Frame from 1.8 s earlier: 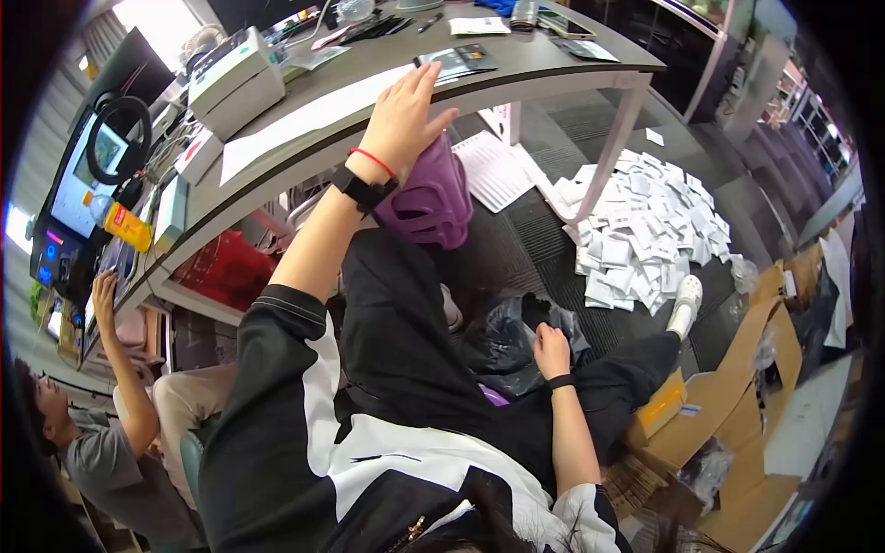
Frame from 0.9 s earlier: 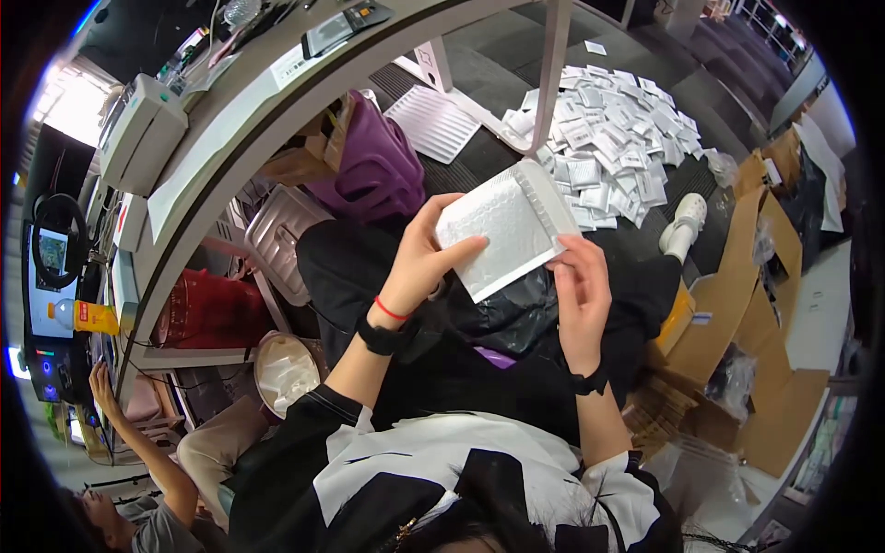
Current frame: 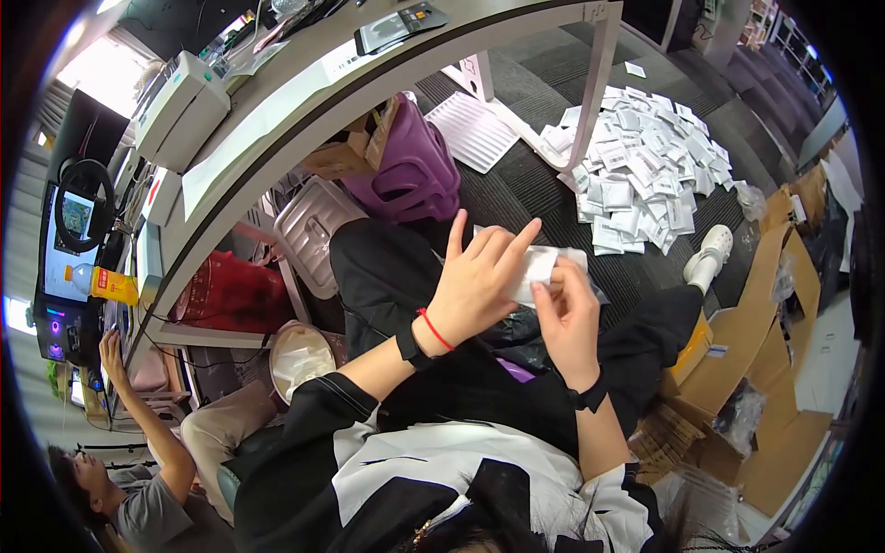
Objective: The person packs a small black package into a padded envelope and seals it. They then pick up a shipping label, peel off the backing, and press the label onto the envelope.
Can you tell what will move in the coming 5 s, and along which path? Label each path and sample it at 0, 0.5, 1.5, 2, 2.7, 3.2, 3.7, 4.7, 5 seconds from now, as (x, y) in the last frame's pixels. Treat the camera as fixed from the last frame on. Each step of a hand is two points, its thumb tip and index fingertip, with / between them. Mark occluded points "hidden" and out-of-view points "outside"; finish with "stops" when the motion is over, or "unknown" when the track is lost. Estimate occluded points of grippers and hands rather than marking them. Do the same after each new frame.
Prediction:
white padded envelope: (539, 271) (449, 37) (362, 34) (383, 21) (541, 287) (539, 312) (538, 282) (543, 318) (548, 349)
small black package: (398, 28) (398, 28) (398, 28) (481, 21) (627, 248) (610, 295) (657, 289) (596, 317) (604, 332)
left hand: (516, 287)/(537, 224) (434, 70)/(412, 38) (392, 47)/(355, 26) (388, 55)/(358, 15) (550, 328)/(559, 260) (544, 351)/(560, 286) (524, 317)/(523, 241) (519, 336)/(563, 271) (544, 360)/(566, 308)
right hand: (536, 288)/(545, 283) (566, 299)/(570, 299) (554, 305)/(555, 295) (493, 30)/(494, 37) (617, 283)/(645, 230) (585, 311)/(614, 278) (688, 286)/(696, 272) (605, 302)/(605, 276) (607, 321)/(597, 290)

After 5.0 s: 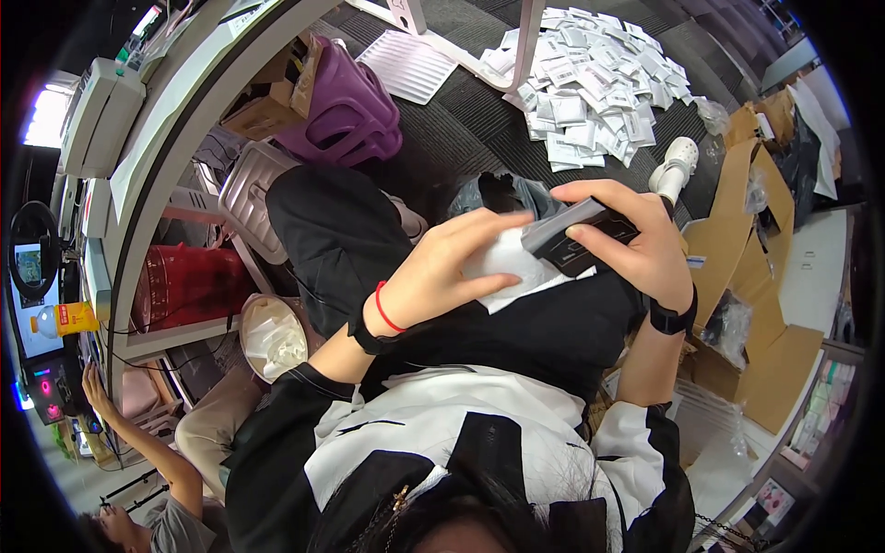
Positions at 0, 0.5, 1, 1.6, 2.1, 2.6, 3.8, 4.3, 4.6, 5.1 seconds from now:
white padded envelope: (514, 268) (524, 283) (525, 279) (525, 296) (523, 305) (509, 293) (500, 299) (489, 286) (487, 280) (484, 263)
small black package: (578, 235) (576, 239) (571, 223) (557, 229) (544, 240) (530, 226) (488, 240) (469, 231) (463, 230) hidden
left hand: (512, 282)/(527, 219) (519, 301)/(532, 228) (523, 295)/(520, 221) (534, 293)/(527, 209) (528, 281)/(536, 273) (524, 269)/(529, 262) (491, 216)/(516, 218) (465, 207)/(489, 217) (462, 203)/(489, 212) (456, 192)/(498, 193)
right hand: (578, 227)/(560, 192) (572, 229)/(554, 191) (568, 207)/(556, 166) (559, 219)/(549, 177) (545, 237)/(517, 195) (522, 209)/(525, 193) (517, 242)/(501, 216) (496, 244)/(483, 221) (481, 245)/(480, 225) (466, 255)/(476, 239)

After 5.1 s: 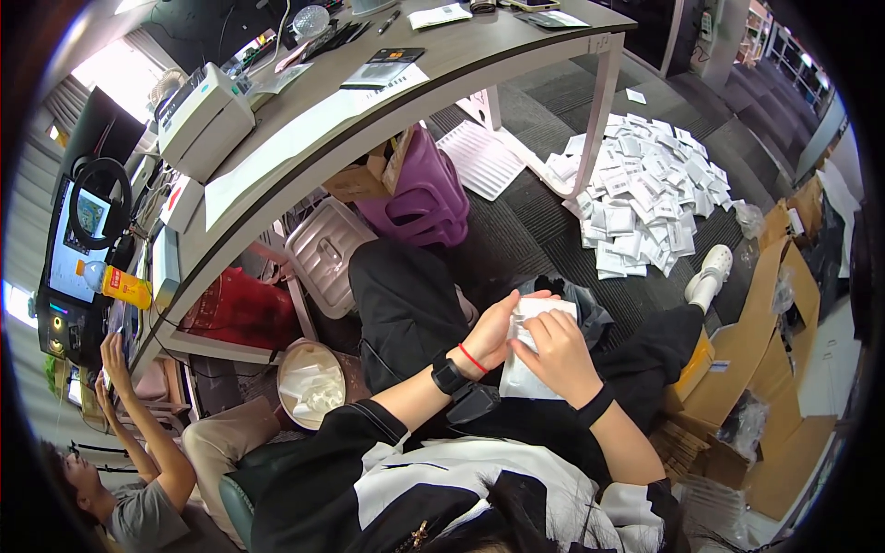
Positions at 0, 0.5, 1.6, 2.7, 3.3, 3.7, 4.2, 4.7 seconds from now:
white padded envelope: (532, 353) (543, 347) (544, 345) (574, 388) (561, 367) (556, 322) (553, 326) (556, 316)
small black package: (383, 68) (391, 63) (437, 77) (532, 349) (565, 295) (638, 266) (659, 339) (672, 362)
left hand: (518, 290)/(552, 295) (414, 97)/(397, 61) (418, 101)/(417, 92) (524, 306)/(536, 296) (547, 344)/(539, 275) (523, 342)/(551, 302) (518, 329)/(539, 320) (523, 327)/(539, 314)
right hand: (519, 344)/(530, 331) (539, 336)/(554, 332) (542, 330)/(561, 313) (601, 333)/(571, 309) (596, 303)/(592, 302) (655, 304)/(660, 277) (678, 360)/(672, 347) (669, 379)/(703, 354)

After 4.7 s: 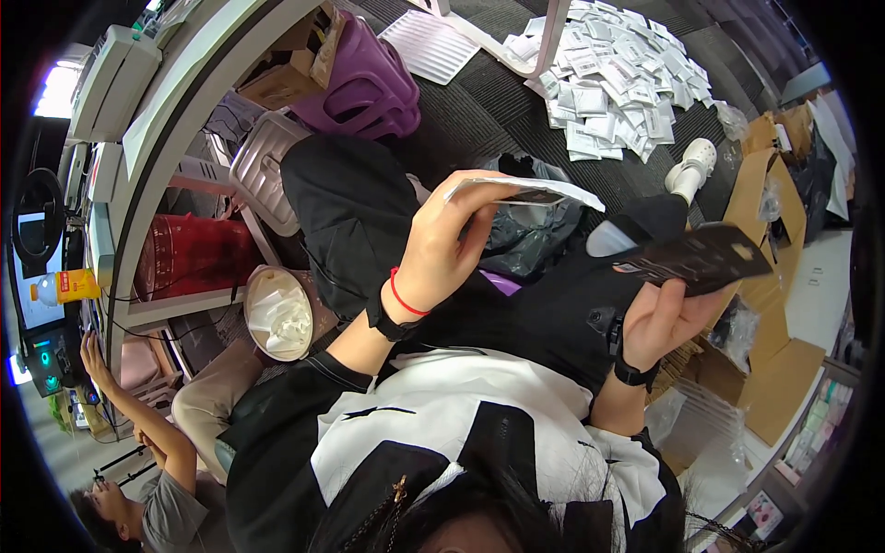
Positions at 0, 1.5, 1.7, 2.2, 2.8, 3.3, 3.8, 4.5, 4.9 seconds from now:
white padded envelope: (528, 192) (513, 233) (512, 232) (511, 259) (493, 244) (519, 217) (508, 247) (515, 234) (501, 249)
small black package: (680, 257) (574, 201) (574, 200) (568, 207) (537, 226) (527, 266) (526, 337) (528, 304) (541, 232)
left hand: (487, 209)/(505, 191) (506, 234)/(500, 159) (501, 231)/(503, 174) (501, 242)/(518, 163) (514, 258)/(499, 179) (492, 240)/(462, 227) (474, 308)/(456, 307) (487, 265)/(475, 251) (518, 259)/(464, 149)
right hand: (675, 278)/(715, 251) (621, 217)/(618, 191) (604, 221)/(608, 197) (573, 212)/(584, 191) (574, 277)/(584, 272) (546, 287)/(567, 283) (522, 311)/(555, 272) (528, 289)/(542, 256) (575, 250)/(570, 221)

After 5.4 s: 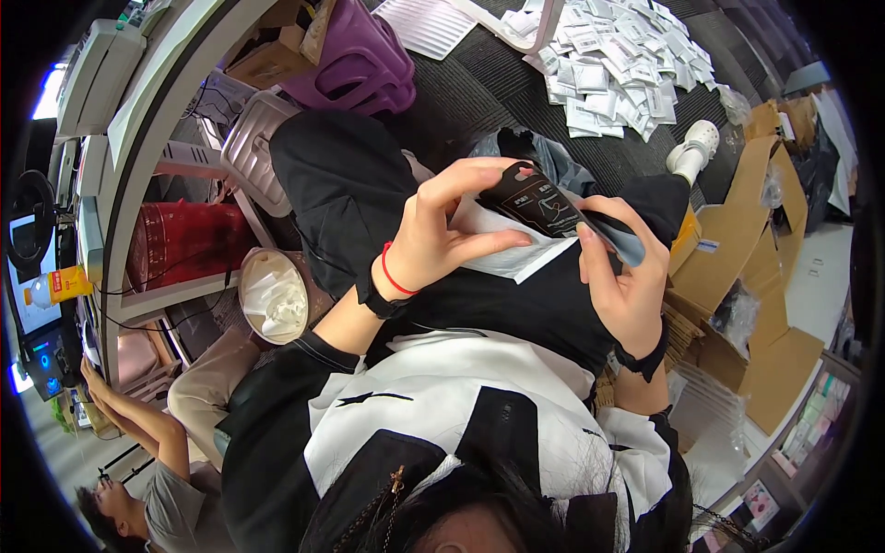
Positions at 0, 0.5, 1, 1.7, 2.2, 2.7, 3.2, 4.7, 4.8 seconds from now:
white padded envelope: (507, 242) (517, 246) (519, 249) (523, 256) (529, 277) (513, 279) (532, 240) (534, 238) (530, 230)
small black package: (550, 209) (551, 204) (546, 189) (550, 188) (532, 215) (535, 203) (549, 179) (566, 185) (566, 182)
left hand: (518, 246)/(493, 171) (522, 237)/(498, 208) (523, 243)/(501, 212) (536, 239)/(539, 218) (536, 275)/(544, 240) (523, 268)/(533, 238) (539, 235)/(544, 202) (526, 237)/(530, 229) (525, 230)/(530, 220)
right hand: (584, 239)/(581, 210) (581, 239)/(577, 203) (572, 209)/(563, 193) (586, 205)/(577, 190) (576, 211)/(565, 185) (558, 232)/(553, 184) (585, 202)/(595, 168) (590, 188)/(585, 166) (594, 191)/(591, 171)

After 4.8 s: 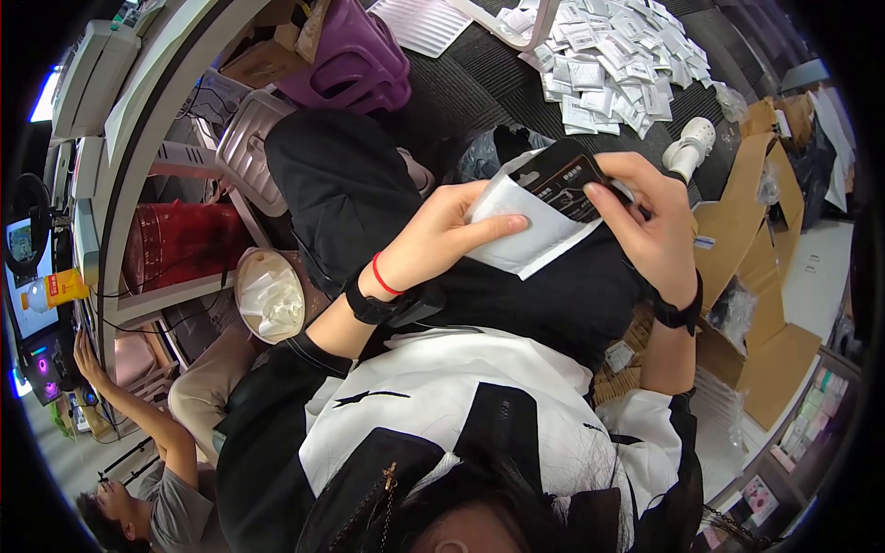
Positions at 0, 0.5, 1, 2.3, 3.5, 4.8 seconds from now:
white padded envelope: (528, 228) (523, 237) (506, 215) (492, 216) (495, 203) (498, 226)
small black package: (564, 180) (564, 207) (531, 176) hidden hidden hidden
left hand: (524, 228)/(528, 218) (530, 236)/(533, 217) (506, 219)/(507, 202) (501, 212)/(499, 176) (477, 184)/(477, 158) (489, 201)/(450, 191)
right hand: (592, 190)/(590, 169) (568, 205)/(558, 181) (572, 181)/(563, 169) (509, 198)/(520, 183) (542, 192)/(540, 163) (533, 187)/(528, 169)

